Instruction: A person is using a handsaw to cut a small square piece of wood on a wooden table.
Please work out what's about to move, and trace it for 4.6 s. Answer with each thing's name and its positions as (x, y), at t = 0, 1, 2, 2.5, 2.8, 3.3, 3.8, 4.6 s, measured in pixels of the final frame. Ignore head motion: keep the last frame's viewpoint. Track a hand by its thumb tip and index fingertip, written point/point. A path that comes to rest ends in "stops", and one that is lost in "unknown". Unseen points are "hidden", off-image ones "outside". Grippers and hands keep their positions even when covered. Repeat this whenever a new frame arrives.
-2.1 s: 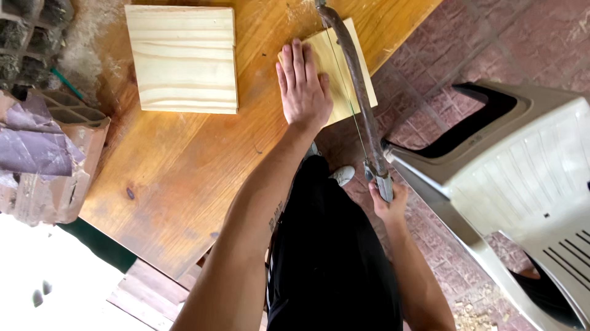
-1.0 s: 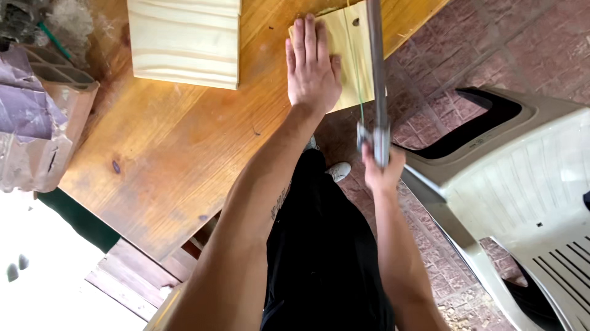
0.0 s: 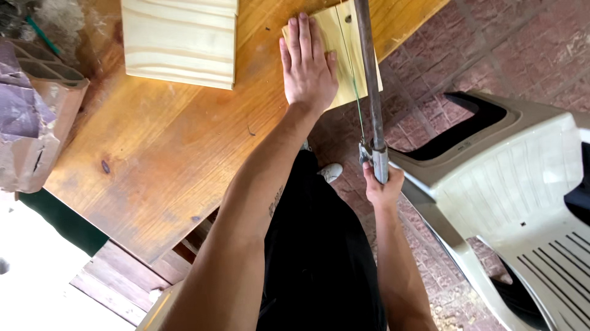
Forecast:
metal hacksaw with green-yellow blade: (372, 78) (378, 70) (383, 66) (394, 71) (382, 54) (391, 76) (387, 66) (393, 68)
small square wood piece with dark knot: (334, 57) (333, 57) (335, 55) (341, 61) stops
left hand: (332, 52)/(310, 20) (337, 50)/(313, 17) (335, 48)/(315, 16) (339, 53)/(321, 19) (338, 53)/(318, 19) (339, 52)/(321, 18) stops
right hand: (366, 163)/(375, 179) (373, 162)/(374, 179) (367, 152)/(364, 155) (366, 153)/(364, 162) (365, 138)/(362, 144) (366, 159)/(364, 168) (368, 147)/(365, 159) (369, 150)/(365, 161)

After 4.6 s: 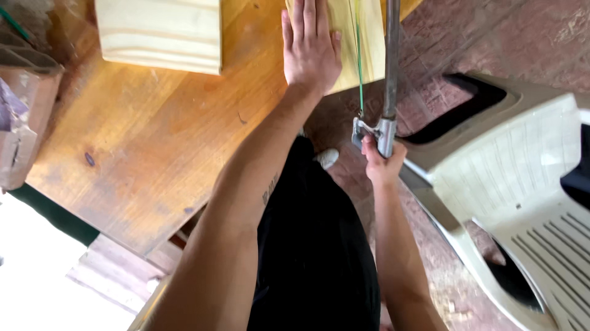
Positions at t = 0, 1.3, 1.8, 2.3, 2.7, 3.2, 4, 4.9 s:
metal hacksaw with green-yellow blade: (392, 48) (365, 60) (371, 35) (375, 61) (374, 61) (378, 46) (380, 72) (374, 48)
right hand: (367, 136)/(363, 147) (352, 151)/(355, 168) (355, 130)/(351, 134) (358, 154)/(356, 170) (359, 158)/(356, 170) (358, 137)/(357, 147) (359, 160)/(357, 171) (355, 135)/(355, 142)

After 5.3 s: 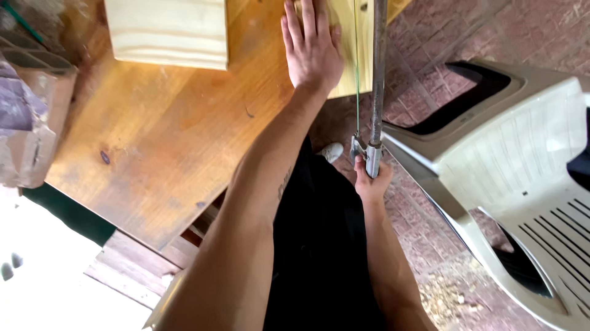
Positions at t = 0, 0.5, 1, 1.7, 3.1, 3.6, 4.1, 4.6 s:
metal hacksaw with green-yellow blade: (379, 74) (384, 83) (384, 81) (382, 73) (386, 62) (393, 55) (387, 85) (386, 75)
right hand: (359, 157)/(359, 171) (362, 164)/(359, 176) (358, 160)/(354, 171) (357, 151)/(357, 160) (359, 140)/(355, 143) (359, 134)/(358, 143) (366, 165)/(364, 177) (369, 162)/(367, 175)

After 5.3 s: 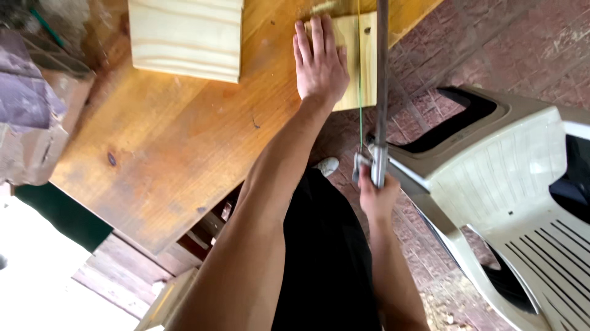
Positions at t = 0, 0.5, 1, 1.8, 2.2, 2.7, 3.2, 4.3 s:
metal hacksaw with green-yellow blade: (382, 81) (381, 98) (567, 74) (568, 72) (544, 65) (495, 76) (449, 98) (362, 59)
small square wood piece with dark knot: (339, 63) (338, 60) (343, 56) (349, 105) (335, 73) (317, 73) (314, 61) (351, 50)
left hand: (344, 45)/(326, 15) (342, 43)/(321, 14) (340, 67)/(320, 34) (302, 137)/(322, 132) (285, 130)/(309, 126) (280, 105)/(294, 98) (338, 103)/(333, 54) (333, 90)/(317, 46)
right hand: (362, 169)/(358, 183) (365, 181)/(366, 188) (432, 193)/(431, 195) (440, 198)/(435, 207) (430, 191)/(425, 204) (414, 188)/(406, 205) (394, 199)/(391, 212) (354, 159)/(357, 173)

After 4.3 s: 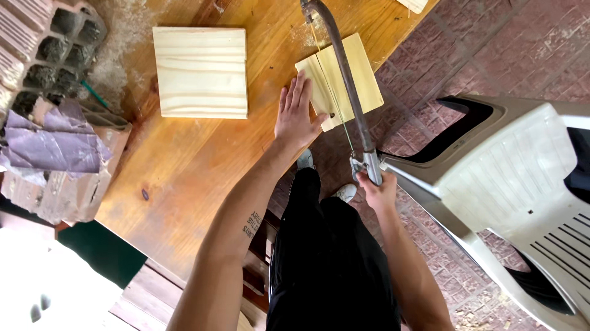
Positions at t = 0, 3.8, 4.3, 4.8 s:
metal hacksaw with green-yellow blade: (350, 87) (342, 78) (349, 86) (354, 100)
left hand: (329, 117)/(310, 82) (327, 98)/(364, 74) (319, 74)/(356, 64) (320, 53)/(352, 53)
right hand: (357, 174)/(362, 187) (353, 163)/(355, 163) (357, 171)/(359, 171) (361, 182)/(363, 180)

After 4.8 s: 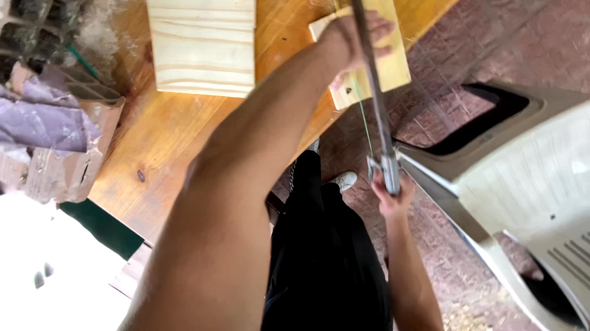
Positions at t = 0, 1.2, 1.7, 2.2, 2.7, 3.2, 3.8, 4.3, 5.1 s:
metal hacksaw with green-yellow blade: (375, 85) (379, 84) (376, 72) (373, 53) (375, 81) (369, 101) (359, 35) (367, 65) (367, 89)
left hand: (341, 24)/(378, 27) (362, 10)/(385, 16) (363, 26)/(382, 19) (363, 19)/(382, 16) (387, 15)/(383, 17) (373, 7)/(376, 16) (365, 60)/(383, 44) (364, 13)/(379, 12) (341, 89)/(383, 62)
right hand: (374, 178)/(377, 177) (373, 173)/(375, 174) (370, 172)/(376, 170) (370, 158)/(375, 156) (369, 173)/(374, 176) (372, 184)/(380, 186) (358, 150)/(364, 153) (373, 169)/(376, 171) (371, 184)/(378, 189)

